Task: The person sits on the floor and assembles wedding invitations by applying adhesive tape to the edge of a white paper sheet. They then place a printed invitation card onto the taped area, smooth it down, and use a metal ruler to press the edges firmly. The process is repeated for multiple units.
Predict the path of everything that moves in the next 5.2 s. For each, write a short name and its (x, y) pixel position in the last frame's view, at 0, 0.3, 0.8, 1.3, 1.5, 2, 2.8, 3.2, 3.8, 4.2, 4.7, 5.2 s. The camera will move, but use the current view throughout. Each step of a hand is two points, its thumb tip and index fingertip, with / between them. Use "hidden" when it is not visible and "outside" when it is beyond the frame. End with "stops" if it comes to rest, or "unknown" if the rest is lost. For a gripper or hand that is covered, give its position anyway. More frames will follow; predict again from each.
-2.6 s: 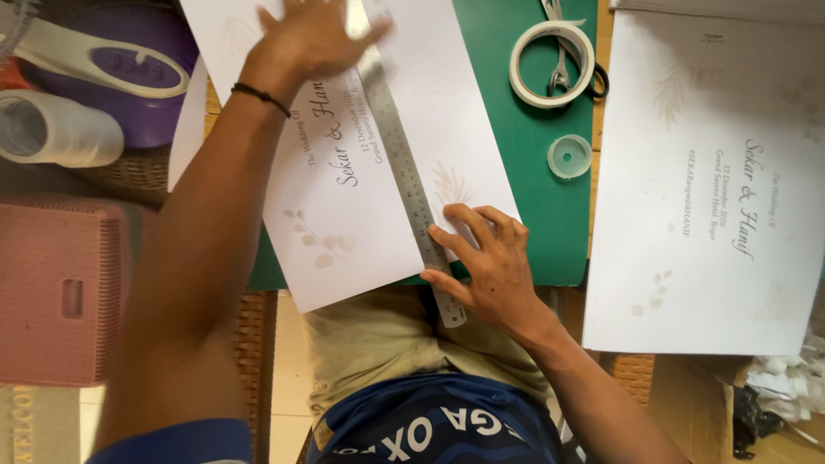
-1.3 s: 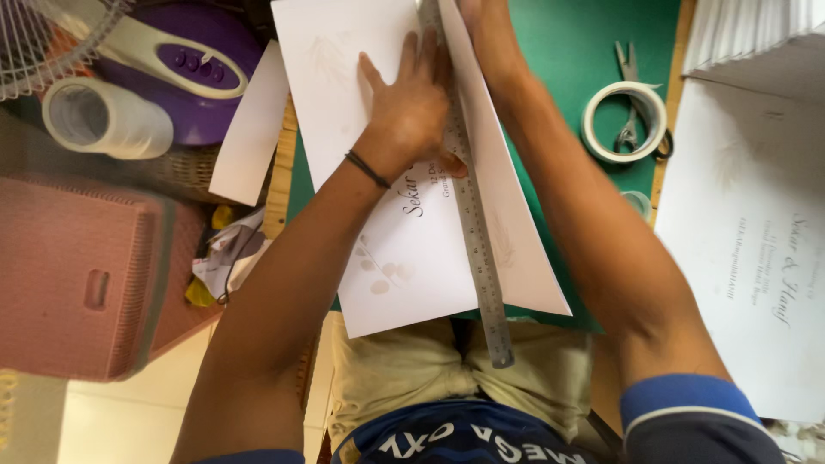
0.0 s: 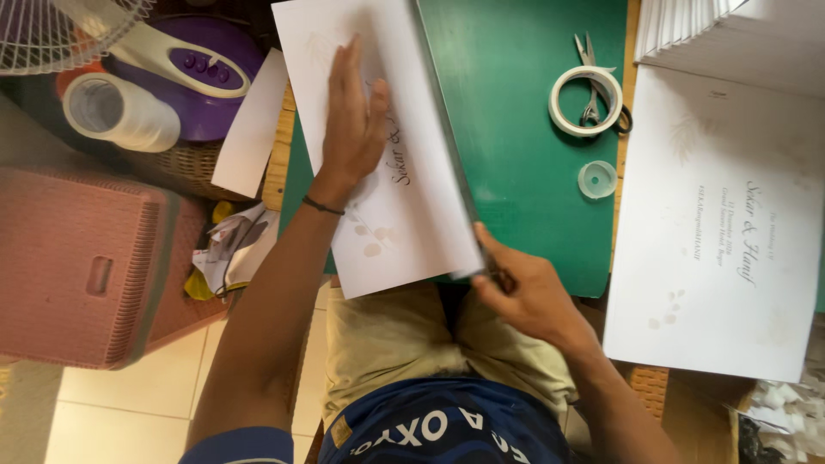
folded wedding invitation sheet: (380, 139) (368, 137) (369, 135) (372, 143) (370, 141) (355, 146) (460, 197) (366, 174) (372, 141) (371, 139) (374, 148) (374, 140)
metal ruler: (451, 135) (425, 138) (422, 151) (425, 152) (427, 158) (454, 161) outside (481, 118) (422, 135) (423, 134) (428, 154) (428, 149)
small clear plastic cap: (597, 179) (597, 179) (463, 159) (499, 170) (514, 175) (558, 188) stops
left hand: (383, 84)/(353, 33) (450, 176)/(427, 90) (447, 206)/(413, 100) (445, 213)/(409, 101) (444, 214)/(406, 97) (476, 237)/(447, 120) (376, 59)/(363, 25) (361, 84)/(327, 26) (408, 56)/outside (410, 52)/outside (411, 51)/(391, 17) (422, 44)/(399, 14)
right hand: (480, 278)/(484, 240) (493, 240)/(494, 209) (475, 188)/(452, 171) (411, 18)/(416, 19) (458, 165)/(454, 149) (483, 305)/(487, 284) (544, 275)/(528, 232) (524, 291)/(532, 233) (449, 296)/(457, 256) (451, 293)/(461, 254) (452, 286)/(471, 236) (455, 280)/(470, 239)

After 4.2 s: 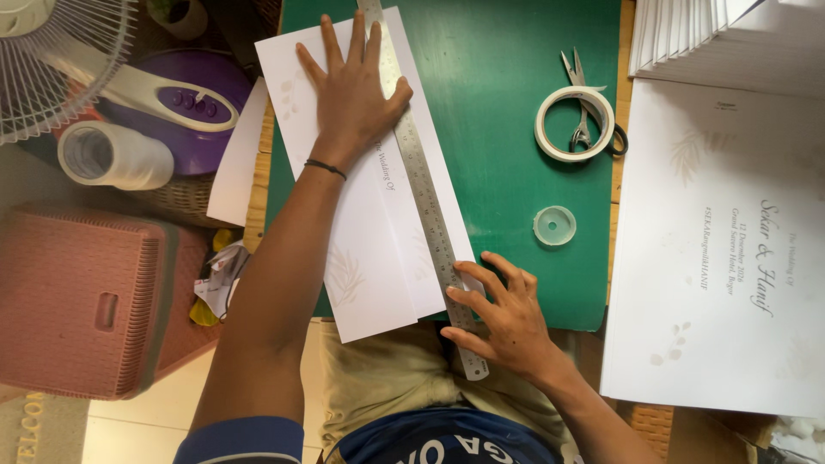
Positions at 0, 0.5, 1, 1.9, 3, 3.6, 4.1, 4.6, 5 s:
folded wedding invitation sheet: (367, 174) (373, 184) (374, 177) (364, 176) (368, 188) (364, 184) (363, 180) (353, 174) (361, 189)
metal ruler: (416, 170) (422, 190) (422, 185) (432, 196) (478, 180) (435, 176) (433, 196) (434, 198) (441, 194)
small clear plastic cap: (554, 226) (554, 226) (554, 226) (554, 226) (554, 226) (554, 226) (460, 173) (486, 273) (506, 353)
left hand: (403, 89)/(374, 27) (403, 89)/(383, 56) (413, 84)/(391, 52) (432, 213)/(396, 97) (441, 198)/(429, 107) (442, 197)/(418, 99) (447, 235)/(416, 132) (445, 242)/(402, 125) (449, 240)/(416, 129)
right hand: (445, 334)/(454, 294) (445, 326)/(464, 275) (448, 320)/(464, 278) (492, 148)/(437, 146) (525, 322)/(528, 278) (492, 297)/(487, 263) (467, 200)/(449, 182) (410, 57)/(410, 58) (507, 372)/(501, 360)

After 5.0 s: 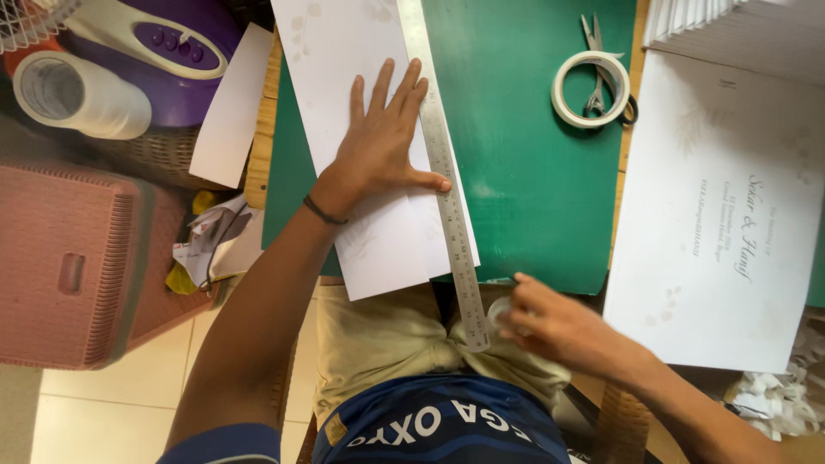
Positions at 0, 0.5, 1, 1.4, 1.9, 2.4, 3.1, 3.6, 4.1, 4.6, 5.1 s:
folded wedding invitation sheet: (376, 131) (391, 183) (526, 281) (752, 289) outside outside hidden hidden hidden hidden hidden
metal ruler: (440, 155) (465, 163) (529, 153) stops
small clear plastic cap: (503, 313) (567, 217) stops
roll of white adhesive tape: (590, 89) (590, 89) (590, 89) (590, 89) (590, 89) (590, 89) (590, 89) (590, 89) (590, 89) (577, 80) (533, 196)
pair of printed invitation sheets: (722, 213) (722, 213) (722, 213) (722, 213) (722, 213) (726, 220) (732, 220) (790, 367) (302, 259) (273, 237) (282, 209)
left hand: (452, 199)/(421, 81) (426, 315)/(400, 202) (476, 377)/(487, 315) (458, 328)/(463, 269) (450, 308)/(452, 257) (447, 301)/(452, 257) (446, 302)/(451, 256) (510, 348)/(527, 278) (145, 252)/(147, 243) (128, 242)/(125, 239) (142, 215)/(130, 217)
right hand: (504, 332)/(499, 320) (482, 281)/(492, 260) (512, 336)/(498, 353) (687, 376)/(654, 382) (605, 358)/(588, 317) (628, 366)/(620, 338) (628, 342)/(632, 324) (632, 338)/(649, 316) (524, 248)/(533, 217) (557, 118)/(567, 118) (540, 240)/(538, 229)

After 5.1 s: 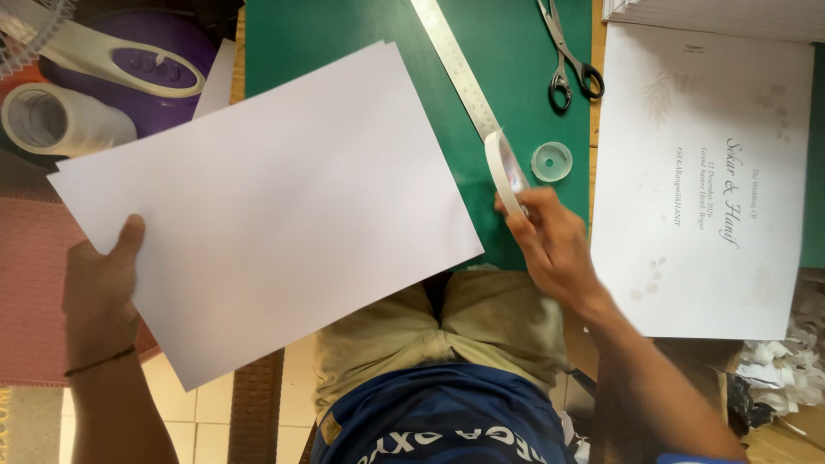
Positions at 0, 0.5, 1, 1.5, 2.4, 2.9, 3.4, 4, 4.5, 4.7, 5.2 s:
roll of white adhesive tape: (507, 174) (478, 277) (494, 304) (502, 308) (501, 306) (499, 304) (513, 302) (503, 251) (504, 242) (505, 239) (499, 266)
black-handled scissors: (565, 54) (565, 54) (565, 54) (565, 54) (565, 54) (565, 54) (565, 54) (572, 74) (548, 227) (538, 240) (550, 73)
pair of printed invitation sheets: (271, 209) (316, 199) (300, 207) (303, 202) (301, 203) (312, 199) (304, 207) (290, 205) (282, 209) (280, 207) (298, 207)
left hand: (137, 222)/(128, 226) (413, 226)/(427, 215) (380, 36)/(379, 39) (384, 47)/(383, 50) (379, 37)/(366, 55) (419, 140)/(430, 113) (480, 280)/(483, 255) (483, 232)/(467, 238) (482, 223)/(464, 229) (482, 223)/(464, 229) (486, 242)/(481, 230)
right hand: (515, 215)/(513, 205) (488, 315)/(482, 308) (494, 309)/(493, 285) (503, 293)/(494, 281) (500, 292)/(490, 280) (492, 291)/(485, 273) (505, 276)/(493, 261) (593, 111)/(586, 71) (589, 235)/(548, 215) (580, 249)/(545, 226) (556, 109)/(573, 83)

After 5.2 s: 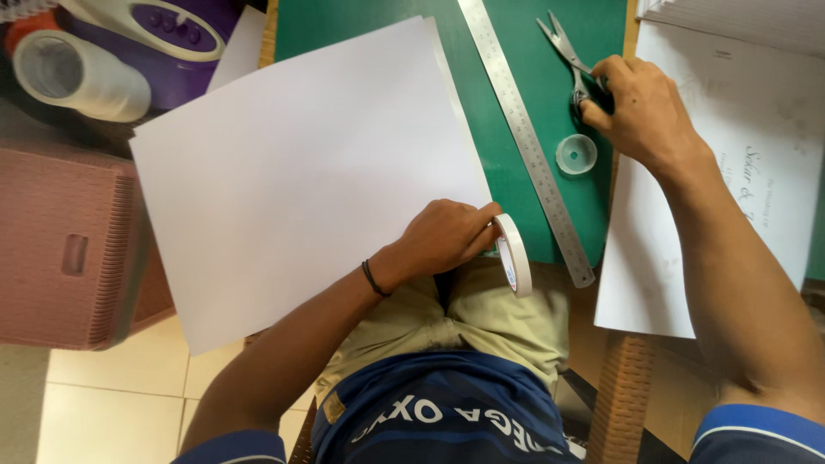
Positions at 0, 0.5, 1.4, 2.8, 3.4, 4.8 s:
roll of white adhesive tape: (512, 254) (582, 206) (521, 256) (540, 272) (536, 278) (515, 250)
black-handled scissors: (576, 64) (565, 66) (565, 66) (565, 66) (565, 66) (606, 70)
pair of printed invitation sheets: (316, 180) (312, 179) (327, 178) (323, 175) (330, 168) (314, 182)
left hand: (500, 230)/(495, 218) (487, 248)/(502, 206) (455, 151)/(460, 156) (401, 8)/(381, 21) (418, 38)/(414, 5) (496, 223)/(475, 238)
right hand: (579, 101)/(599, 76) (536, 252)/(530, 234) (486, 313)/(487, 273) (511, 279)/(505, 261) (502, 275)/(499, 255) (615, 107)/(610, 67)

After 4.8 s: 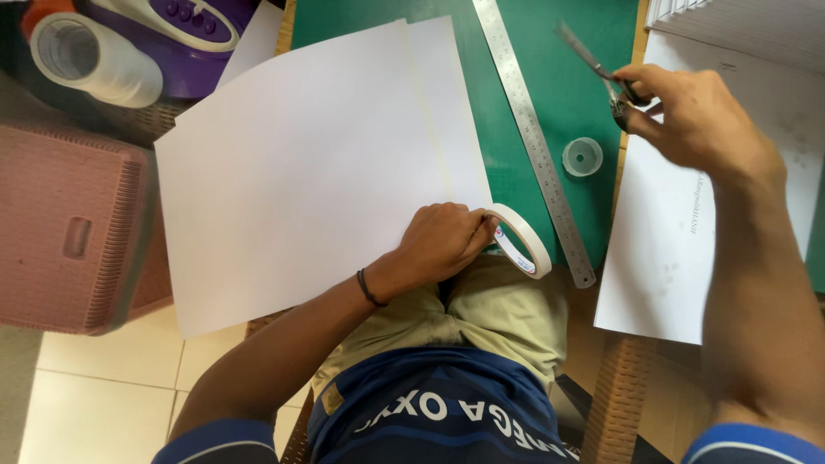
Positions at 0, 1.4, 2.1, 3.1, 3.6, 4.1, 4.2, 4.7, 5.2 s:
roll of white adhesive tape: (518, 240) (486, 227) (631, 90) (631, 90) (631, 90) (631, 90) (631, 90) hidden hidden
pair of printed invitation sheets: (325, 171) (322, 182) (336, 179) (365, 168) (371, 173) (369, 188) (385, 194) (487, 225) (611, 410)
left hand: (499, 220)/(477, 236) (478, 204)/(475, 196) (436, 272)/(431, 213) (191, 259)/(213, 266) (134, 238)/(143, 240) (247, 145)/(221, 125) (252, 176)/(241, 187) (288, 198)/(265, 141) (312, 323)/(191, 255)
right hand: (614, 113)/(609, 76) (522, 250)/(515, 238) (489, 206)/(494, 177) (437, 261)/(394, 273) (437, 253)/(414, 255) (463, 229)/(450, 226) (486, 201)/(481, 187) (686, 205)/(688, 183) outside

